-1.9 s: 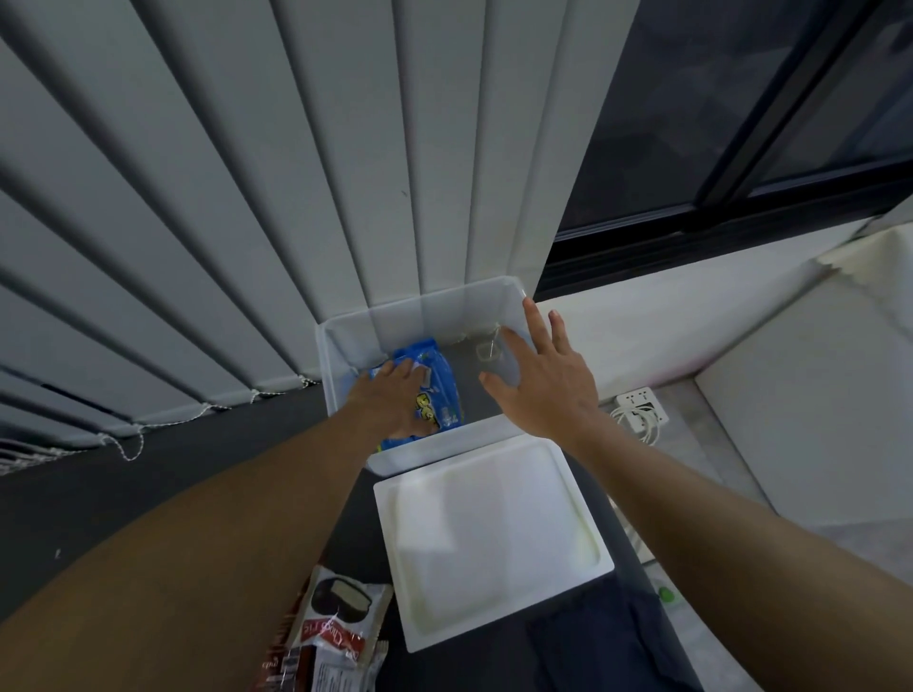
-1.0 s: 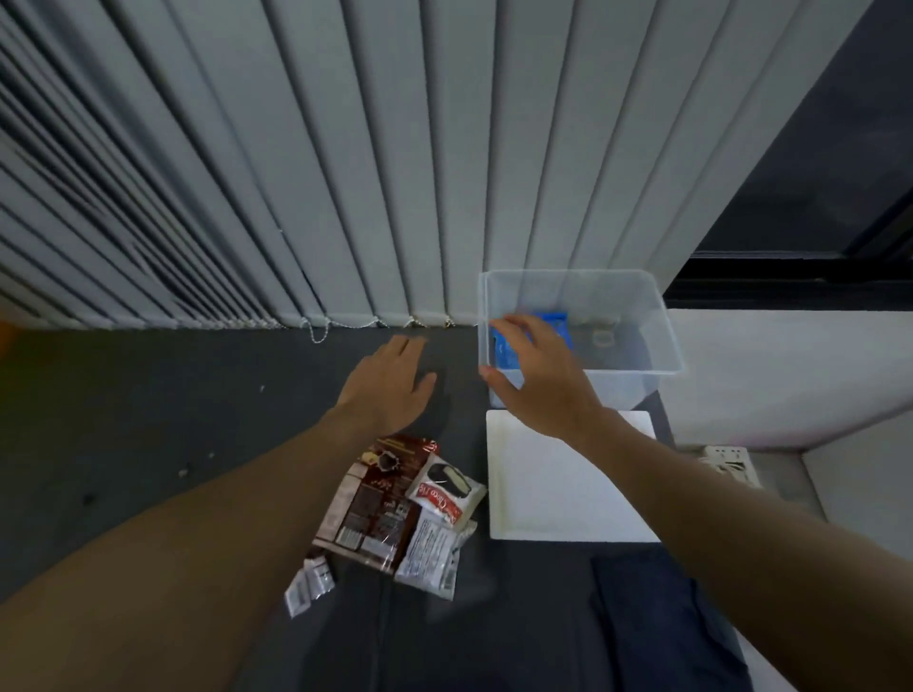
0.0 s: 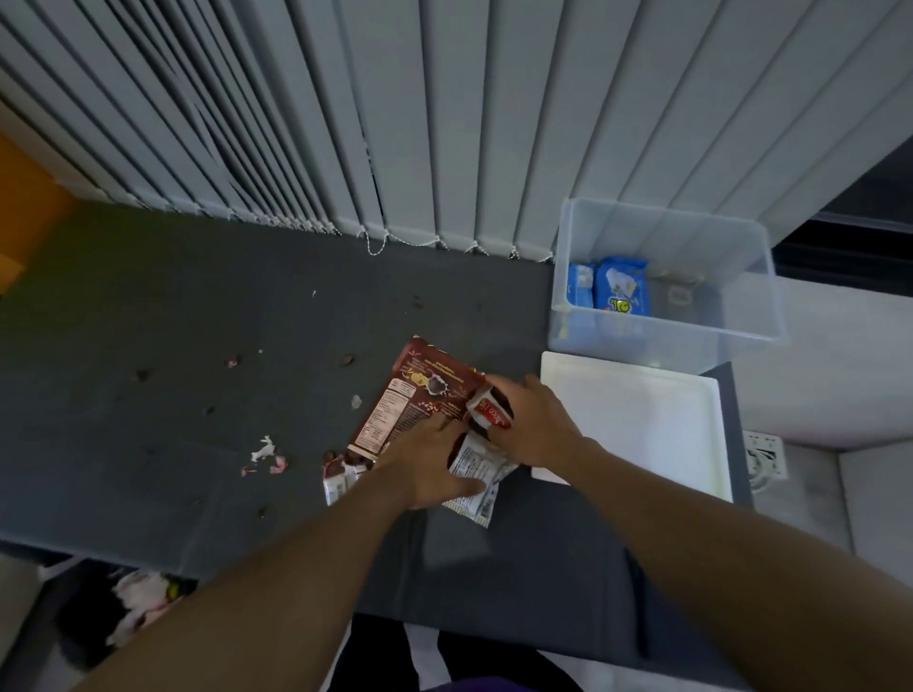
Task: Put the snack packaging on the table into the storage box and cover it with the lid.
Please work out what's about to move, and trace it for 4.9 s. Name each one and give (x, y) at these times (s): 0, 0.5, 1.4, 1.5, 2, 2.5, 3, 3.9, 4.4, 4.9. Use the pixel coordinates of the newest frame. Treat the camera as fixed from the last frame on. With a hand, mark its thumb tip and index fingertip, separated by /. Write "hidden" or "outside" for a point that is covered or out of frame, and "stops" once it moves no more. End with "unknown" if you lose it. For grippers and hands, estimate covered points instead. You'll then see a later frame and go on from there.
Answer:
red and white Choco Pie packet: (489, 410) (547, 380) (667, 293) (656, 300) (665, 296) (679, 298) stops
white printed snack packet: (478, 478) (496, 459) (558, 270) (557, 270) (566, 266) (652, 282) (672, 333) hidden hidden hidden
brown Koko Krunch cereal bag: (414, 402) (414, 402) (414, 402) (414, 402) (414, 402) (414, 402) (414, 402) (414, 402) (414, 402) (434, 423)
left hand: (484, 485)/(471, 423) (505, 477)/(504, 434) (572, 263)/(558, 236) (574, 264)/(557, 236) (583, 261)/(567, 223) (653, 297)/(657, 265) (681, 336)/(672, 318) (612, 243)/(613, 202) (477, 301)/(456, 262) (440, 417)/(396, 371)
right hand: (473, 424)/(484, 380) (538, 399)/(555, 340) (673, 305)/(686, 281) (665, 306)/(675, 282) (690, 275)/(685, 258) (729, 297)/(768, 251) (732, 299)/(774, 246) (686, 262)/(719, 227) (562, 292)/(588, 267) (547, 315)/(572, 295)

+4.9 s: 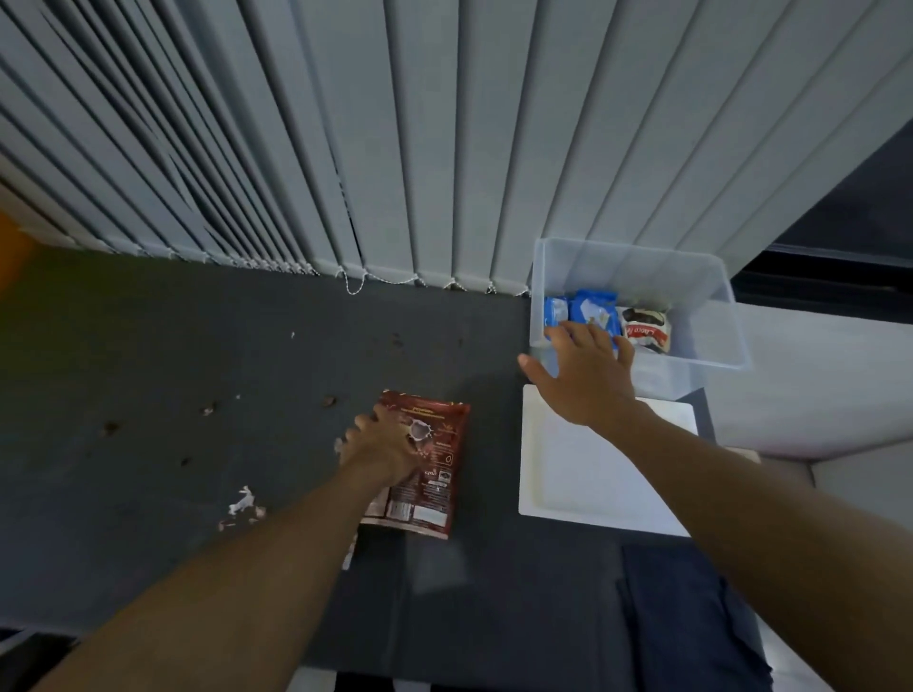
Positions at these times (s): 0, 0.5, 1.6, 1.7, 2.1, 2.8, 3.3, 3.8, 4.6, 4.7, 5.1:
brown Koko Krunch cereal bag: (418, 464) (427, 423) (650, 266) (659, 284) (609, 340) (595, 334) (609, 324) (598, 323) stops
white box lid: (606, 462) (606, 462) (606, 462) (606, 462) (606, 462) (606, 462) (606, 462) (606, 462) (610, 466) (617, 470) (648, 440)
left hand: (424, 458)/(378, 412) (433, 422)/(430, 400) (593, 289)/(658, 245) (604, 301)/(670, 259) (618, 354)/(608, 330) (588, 350)/(602, 306) (605, 315)/(612, 283) (597, 355)/(583, 361) (530, 470)/(510, 437) (539, 469)/(517, 436) (565, 437)/(552, 399)
right hand: (525, 353)/(548, 331) (524, 355)/(548, 332) (712, 332)/(745, 309) (714, 333)/(747, 308) (716, 330)/(749, 306) (713, 326)/(747, 303) (700, 325)/(739, 306) (680, 374)/(696, 361) (696, 503)/(707, 471) (705, 506)/(713, 481) (761, 472)/(761, 460)

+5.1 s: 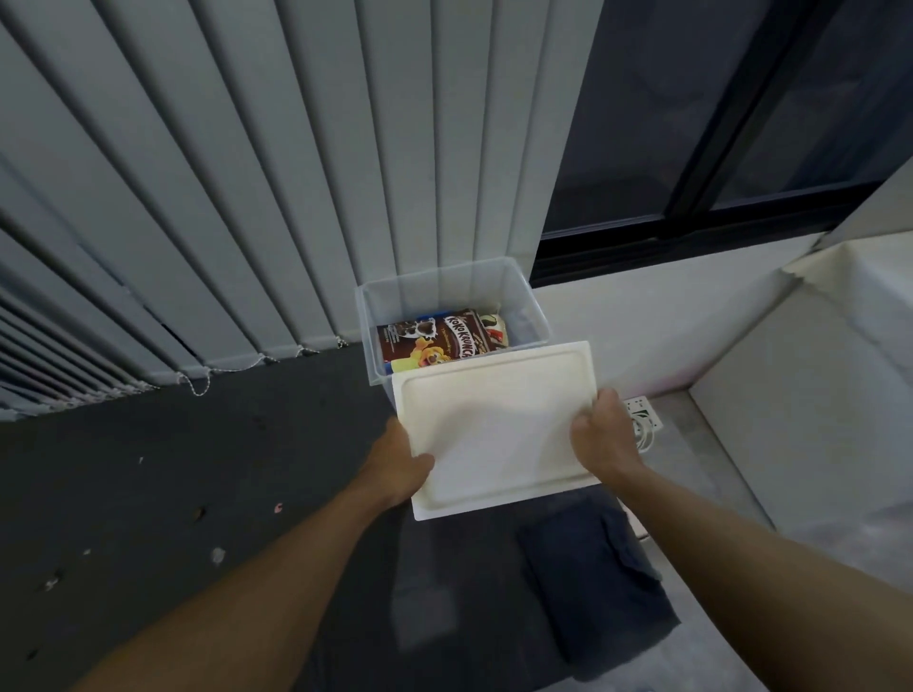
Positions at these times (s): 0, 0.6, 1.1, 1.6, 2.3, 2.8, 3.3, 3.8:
white box lid: (498, 428) (453, 336) (452, 315) (449, 312) (446, 313) (451, 314) stops
left hand: (424, 455)/(408, 424) (363, 356)/(360, 356) (374, 330)/(366, 344) (378, 332)/(364, 332) (414, 329)/(382, 296) (421, 312)/(394, 281) (423, 309)/(401, 276) (422, 310)/(403, 280)
right hand: (589, 418)/(586, 409) (539, 316)/(533, 320) (539, 294)/(533, 294) (536, 297)/(528, 293) (472, 302)/(494, 284) (464, 299)/(486, 275) (447, 298)/(465, 263) (445, 303)/(462, 271)

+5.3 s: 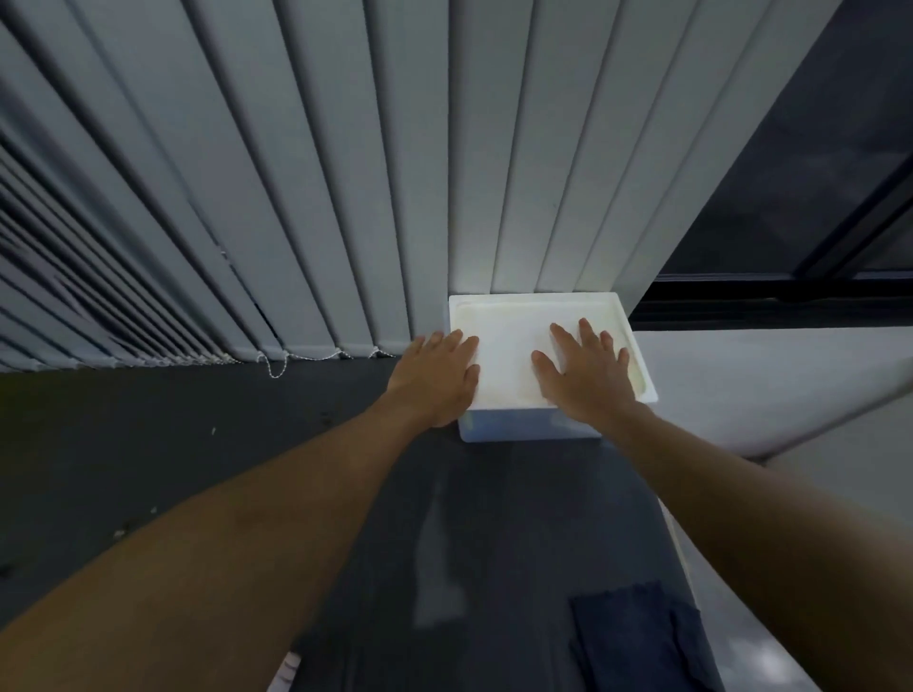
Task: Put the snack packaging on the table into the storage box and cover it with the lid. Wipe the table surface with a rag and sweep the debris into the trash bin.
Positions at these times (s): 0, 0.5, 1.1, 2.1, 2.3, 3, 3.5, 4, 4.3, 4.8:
dark blue rag: (638, 641) (638, 641) (638, 641) (643, 643) (618, 616) (409, 576) (402, 634) stops
left hand: (474, 364)/(472, 336) (325, 401)/(311, 365) (319, 465)/(314, 412) (515, 640)/(515, 558) (509, 640)/(514, 560) (338, 561)/(341, 508) (197, 531)/(190, 478) outside outside outside
right hand: (540, 352)/(557, 327) (410, 366)/(431, 328) (390, 436)/(421, 385) (599, 646)/(617, 609) (596, 633)/(596, 604) (376, 613)/(392, 566) (260, 506)/(291, 444) outside outside outside

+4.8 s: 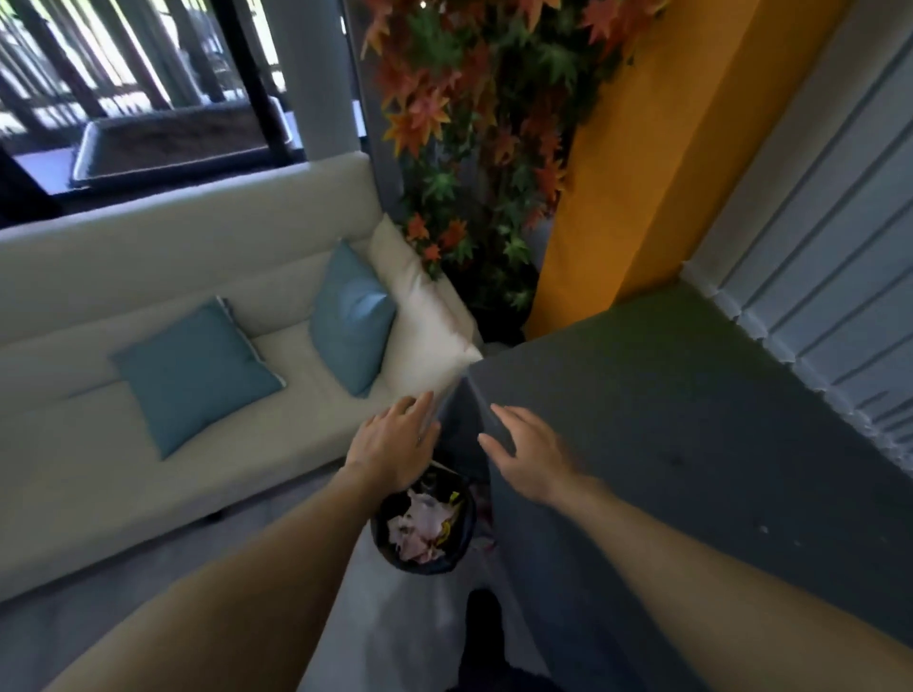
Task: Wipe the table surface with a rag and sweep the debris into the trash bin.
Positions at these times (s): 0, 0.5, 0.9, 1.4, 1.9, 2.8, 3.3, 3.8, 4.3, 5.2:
trash bin with black liner: (424, 521) (424, 521) (424, 521) (423, 525) (397, 517) (365, 474) (435, 519) (488, 590) outside outside
left hand: (438, 421)/(430, 389) (397, 452)/(385, 431) (390, 508)/(382, 490) (384, 523)/(379, 511) (344, 523)/(344, 497) (275, 490)/(280, 433) (332, 532)/(351, 466) (403, 600)/(410, 521) (437, 684)/(463, 625) outside
right hand: (482, 432)/(494, 401) (440, 467)/(452, 450) (443, 502)/(457, 492) (449, 517)/(460, 503) (439, 510)/(437, 482) (436, 492)/(431, 445) (524, 556)/(520, 498) (596, 667)/(591, 596) outside outside

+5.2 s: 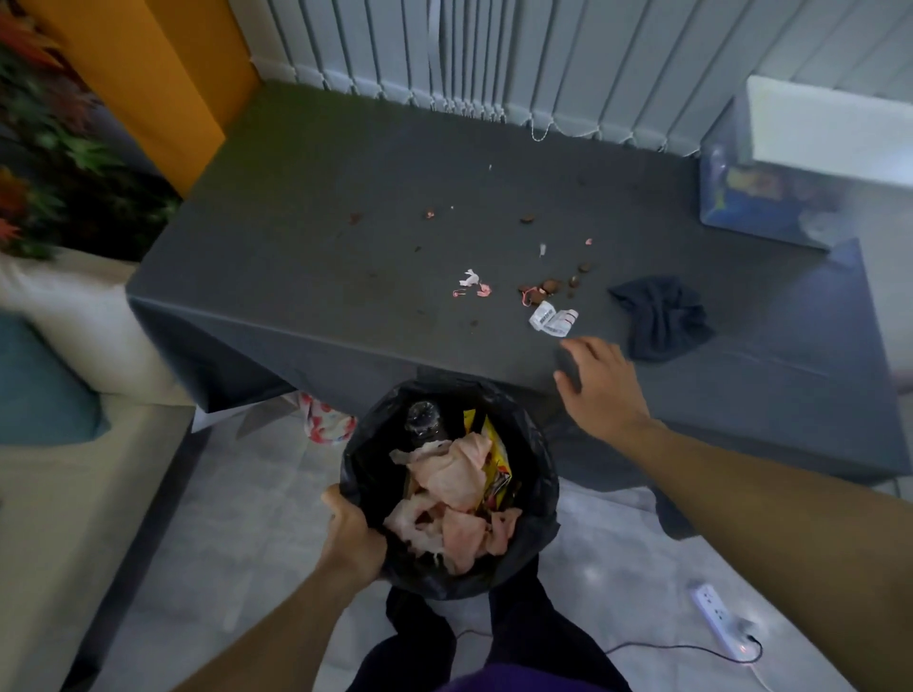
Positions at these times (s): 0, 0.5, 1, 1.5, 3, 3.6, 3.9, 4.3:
dark blue rag: (662, 317) (662, 305) (649, 299) (629, 291) (495, 358) (505, 288) (475, 356) (493, 345)
trash bin with black liner: (449, 485) (467, 461) (490, 439) (490, 426) (478, 427) (478, 424) stops
left hand: (369, 532)/(354, 499) (408, 516)/(386, 470) (451, 483)/(426, 448) (445, 440)/(420, 420) (437, 450)/(410, 425) (431, 441)/(411, 434) (421, 440)/(402, 431) (416, 446)/(403, 433)
right hand: (560, 374)/(565, 345) (626, 323)/(637, 294) (646, 313)/(650, 293) (624, 301)/(632, 285) (502, 389)/(490, 364) (510, 300)/(503, 282) (489, 376)/(470, 357) (504, 351)/(493, 337)

